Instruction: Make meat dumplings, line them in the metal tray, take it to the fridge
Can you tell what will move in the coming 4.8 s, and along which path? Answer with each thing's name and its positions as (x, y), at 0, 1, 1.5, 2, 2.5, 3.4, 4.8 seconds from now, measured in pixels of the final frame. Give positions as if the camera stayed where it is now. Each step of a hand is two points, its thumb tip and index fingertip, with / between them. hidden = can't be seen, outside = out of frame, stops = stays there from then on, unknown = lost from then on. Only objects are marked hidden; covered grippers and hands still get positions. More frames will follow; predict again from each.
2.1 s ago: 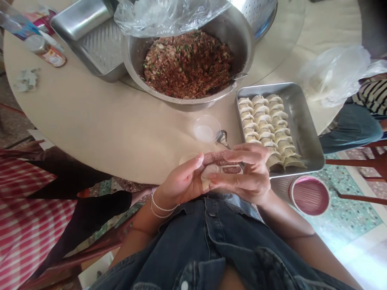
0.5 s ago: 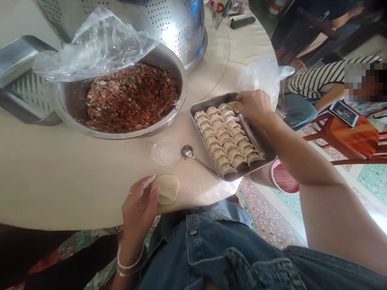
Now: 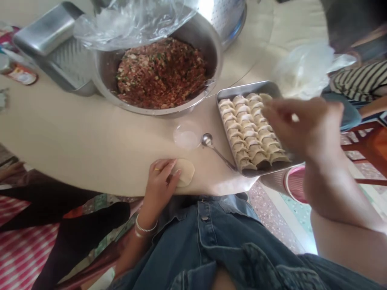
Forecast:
round dumpling wrapper: (184, 171) (174, 188) (154, 169) (147, 161) (146, 158) (156, 149) (160, 156)
long metal spoon: (207, 83) (207, 83) (207, 83) (177, 65) (165, 72) (186, 87) hidden
left hand: (179, 172)/(178, 161) (177, 184)/(185, 180) (153, 166)/(160, 158) (138, 158)/(149, 154) (141, 155)/(147, 149) (137, 147)/(149, 132) (148, 151)/(162, 142)
right hand: (265, 112)/(262, 110) (194, 185)/(178, 173) (191, 81)/(187, 37) (175, 46)/(185, 64) (156, 41)/(173, 72) (221, 37)/(202, 61) unknown

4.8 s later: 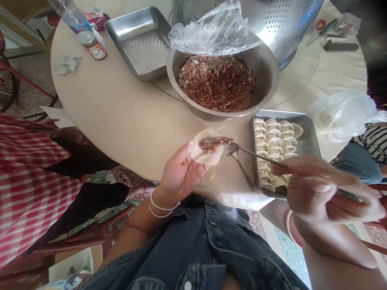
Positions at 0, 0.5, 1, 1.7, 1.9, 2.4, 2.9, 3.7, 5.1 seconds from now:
round dumpling wrapper: (207, 147) (209, 157) (191, 152) (205, 157) (209, 161) (199, 155) (199, 156) (199, 155) (220, 169)
long metal spoon: hidden (251, 101) (260, 101) stops
left hand: (192, 141)/(210, 136) (192, 147)/(210, 146) (177, 145)/(188, 136) (192, 147)/(209, 142) (195, 151)/(212, 147) (184, 146)/(201, 142) (181, 146)/(200, 145) (178, 143)/(206, 146) (205, 154)/(228, 155)

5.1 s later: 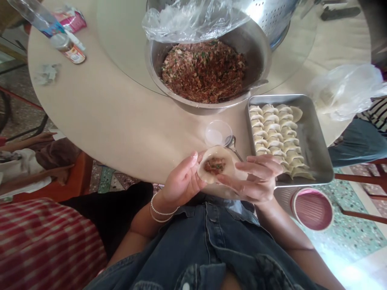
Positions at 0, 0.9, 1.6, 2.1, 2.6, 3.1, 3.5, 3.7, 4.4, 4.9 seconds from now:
round dumpling wrapper: (215, 165) (214, 151) (216, 157) (213, 154) (215, 161) (214, 167) (211, 174) (211, 164) (214, 161) (207, 155)
left hand: (198, 152)/(222, 150) (194, 158)/(219, 137) (212, 165)/(215, 136) (229, 182)/(215, 138) (226, 176)/(225, 142) (227, 176)/(230, 146) (228, 174)/(235, 160) (211, 165)/(217, 157) (215, 159)/(217, 157) (204, 152)/(211, 152)

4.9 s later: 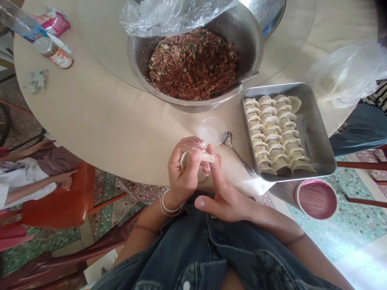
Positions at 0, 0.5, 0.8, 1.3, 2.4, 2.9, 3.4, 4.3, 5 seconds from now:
round dumpling wrapper: (197, 157) (209, 158) (217, 168) (216, 167) (298, 120) stops
round dumpling wrapper: hidden hidden hidden hidden (198, 169) (198, 169) (196, 169) (191, 172) (173, 167)
right hand: (196, 201)/(213, 146) (213, 171)/(208, 147) (223, 164)/(217, 160) (219, 180)/(220, 165) (298, 111)/(306, 117) (201, 168)/(199, 157) (200, 162)/(197, 154) (208, 189)/(199, 188) unknown

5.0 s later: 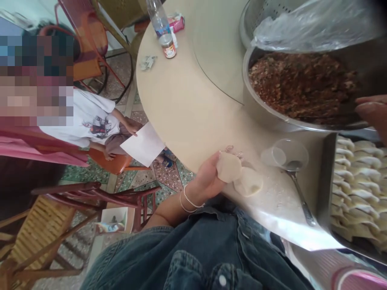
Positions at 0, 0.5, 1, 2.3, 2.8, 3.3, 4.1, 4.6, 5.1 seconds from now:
round dumpling wrapper: (229, 167) (221, 160) (226, 158) (288, 159) (274, 164) (274, 167) (246, 166) (253, 161) (256, 168)
long metal spoon: hidden hidden (342, 83) outside outside outside (375, 118) stops
left hand: (222, 151)/(234, 150) (214, 146)/(223, 142) (219, 146)/(230, 142) (261, 135)/(302, 140) (258, 143)/(288, 148) (257, 148)/(289, 153) (234, 152)/(251, 149) (238, 148)/(260, 142) (241, 152)/(266, 152)

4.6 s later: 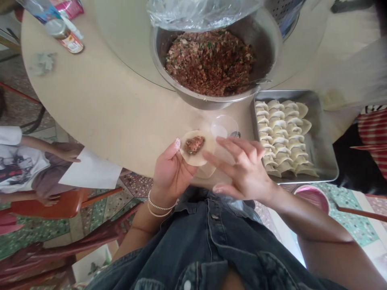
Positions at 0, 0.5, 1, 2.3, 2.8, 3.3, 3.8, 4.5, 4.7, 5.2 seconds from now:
round dumpling wrapper: (197, 147) (200, 153) (202, 154) (197, 152) (204, 156) (214, 158) (215, 163) (212, 147) (214, 152) (217, 149)
left hand: (180, 140)/(198, 128) (183, 143)/(204, 136) (181, 140)/(212, 135) (169, 138)/(204, 135) (182, 139)/(214, 137) (192, 144)/(219, 141) (206, 156)/(230, 147) (200, 158)/(219, 132) (204, 158)/(222, 138) (232, 176)/(216, 132)
right hand: (212, 190)/(204, 152) (225, 153)/(213, 136) (214, 171)/(199, 142) (205, 197)/(196, 166) (219, 186)/(211, 168) (221, 170)/(218, 166) (216, 165)/(213, 149) (223, 151)/(221, 144) (221, 151)/(224, 147) (225, 151)/(224, 145)

